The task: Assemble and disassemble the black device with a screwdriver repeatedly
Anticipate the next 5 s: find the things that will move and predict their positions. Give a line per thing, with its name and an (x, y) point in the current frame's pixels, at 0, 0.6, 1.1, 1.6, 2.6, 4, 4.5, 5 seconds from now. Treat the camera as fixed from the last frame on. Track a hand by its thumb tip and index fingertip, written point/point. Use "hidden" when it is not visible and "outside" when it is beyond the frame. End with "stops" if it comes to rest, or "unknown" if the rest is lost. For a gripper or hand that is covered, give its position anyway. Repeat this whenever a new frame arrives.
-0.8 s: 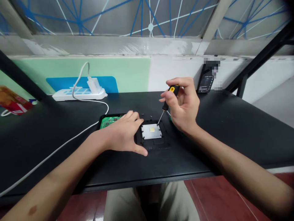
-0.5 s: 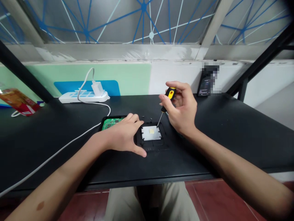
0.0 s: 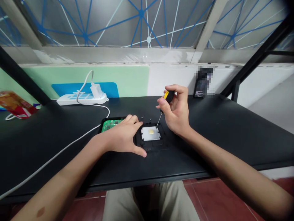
right hand: (158, 102)/(165, 89) (166, 99)/(167, 88) (173, 96)/(169, 87) (160, 102)/(167, 86) (173, 97)/(172, 85) (169, 98)/(170, 83) (165, 100)/(168, 84) (175, 96)/(176, 81)

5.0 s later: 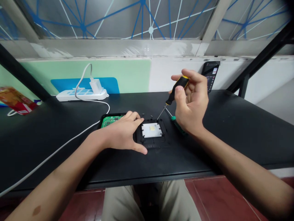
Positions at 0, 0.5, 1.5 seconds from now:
black and yellow screwdriver: (171, 98) (165, 98) (163, 100)
right hand: (180, 88)/(181, 73) (172, 91)/(176, 79) (166, 92)/(172, 83)

